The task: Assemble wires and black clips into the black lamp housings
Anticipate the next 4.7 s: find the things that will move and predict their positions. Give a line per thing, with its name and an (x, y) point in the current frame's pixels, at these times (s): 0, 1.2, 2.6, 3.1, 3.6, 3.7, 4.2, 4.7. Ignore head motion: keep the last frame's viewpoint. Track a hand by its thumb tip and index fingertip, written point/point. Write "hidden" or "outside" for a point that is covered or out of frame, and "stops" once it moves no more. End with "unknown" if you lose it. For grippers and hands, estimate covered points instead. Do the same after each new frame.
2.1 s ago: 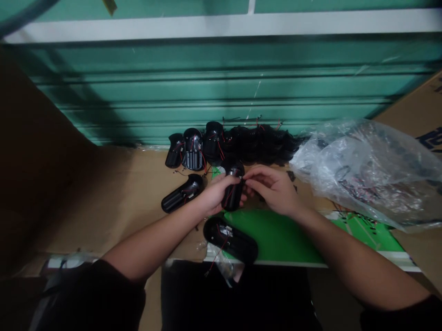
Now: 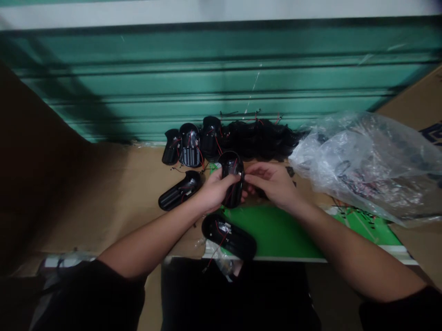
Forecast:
black lamp housing with wires: (233, 181) (234, 182) (230, 178) (232, 179) (232, 178) (234, 178) (245, 189) (148, 129)
left hand: (244, 176)/(241, 173) (248, 180)/(242, 177) (242, 172)/(236, 170) (244, 174)/(238, 171) (246, 173)/(237, 171) (247, 173)/(238, 171) (256, 184)/(246, 174) (159, 137)/(151, 139)
right hand: (244, 180)/(245, 175) (243, 186)/(249, 182) (247, 177)/(244, 175) (250, 176)/(248, 174) (249, 176)/(247, 175) (250, 175)/(248, 174) (256, 174)/(250, 169) (235, 209)/(239, 210)

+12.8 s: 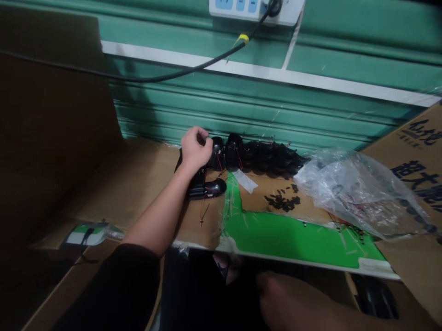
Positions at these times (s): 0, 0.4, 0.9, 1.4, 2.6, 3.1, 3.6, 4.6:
black lamp housing with wires: hidden hidden (260, 204) (258, 182) (244, 178) (245, 179) (245, 181) (248, 184)
left hand: (206, 140)/(206, 138) (247, 158)/(241, 164) (261, 165)/(266, 192) (265, 176)/(264, 177) (246, 168)/(243, 169) (251, 171)/(246, 170) (253, 177)/(247, 175) (250, 180)/(250, 176)

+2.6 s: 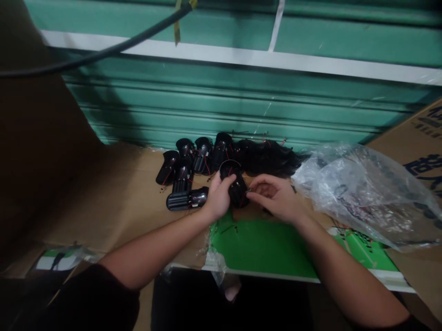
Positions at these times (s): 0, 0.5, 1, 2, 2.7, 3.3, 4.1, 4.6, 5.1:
black lamp housing with wires: (234, 184) (235, 186) (235, 188) (239, 191) (241, 193) (243, 190) (235, 190) stops
left hand: (235, 174)/(234, 174) (240, 176)/(236, 174) (244, 183)/(238, 180) (240, 187)/(241, 181) (244, 186)/(245, 181) (253, 187)/(248, 182) (241, 185)/(244, 188) (240, 188)/(245, 192) (241, 186)/(245, 192)
right hand: (246, 198)/(251, 190) (250, 193)/(247, 190) (247, 198)/(241, 198) (251, 188)/(247, 185) (248, 190)/(249, 189) (247, 187)/(252, 191) (264, 204)/(264, 204) (263, 200)/(262, 202) (254, 193)/(255, 186)

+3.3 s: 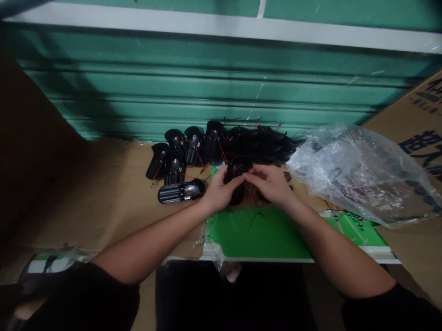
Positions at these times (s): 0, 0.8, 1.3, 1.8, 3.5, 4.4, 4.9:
black lamp housing with wires: (237, 180) (229, 181) (228, 184) (229, 184) hidden (232, 185) (232, 183)
left hand: (246, 176)/(242, 172) (234, 175)/(238, 178) (233, 178)/(239, 182) (234, 176)/(239, 182) unknown
right hand: (241, 176)/(246, 180) (259, 193)/(259, 192) (258, 189)/(257, 191) (247, 182)/(248, 175) (245, 180)/(245, 175) stops

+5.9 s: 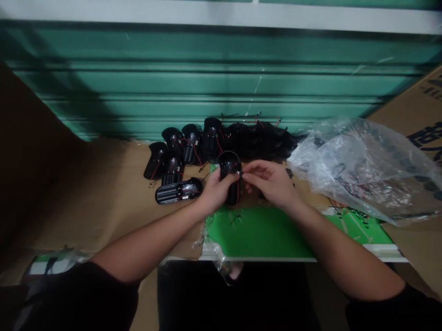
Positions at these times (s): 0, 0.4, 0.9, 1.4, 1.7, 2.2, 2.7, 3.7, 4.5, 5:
left hand: (242, 175)/(236, 173) (242, 175)/(237, 174) (241, 174)/(238, 175) (240, 173)/(238, 173) (240, 174)/(237, 173) (240, 174)/(237, 174) (240, 174)/(237, 172) (239, 174)/(237, 175) (238, 175)/(241, 185) (239, 177)/(243, 186)

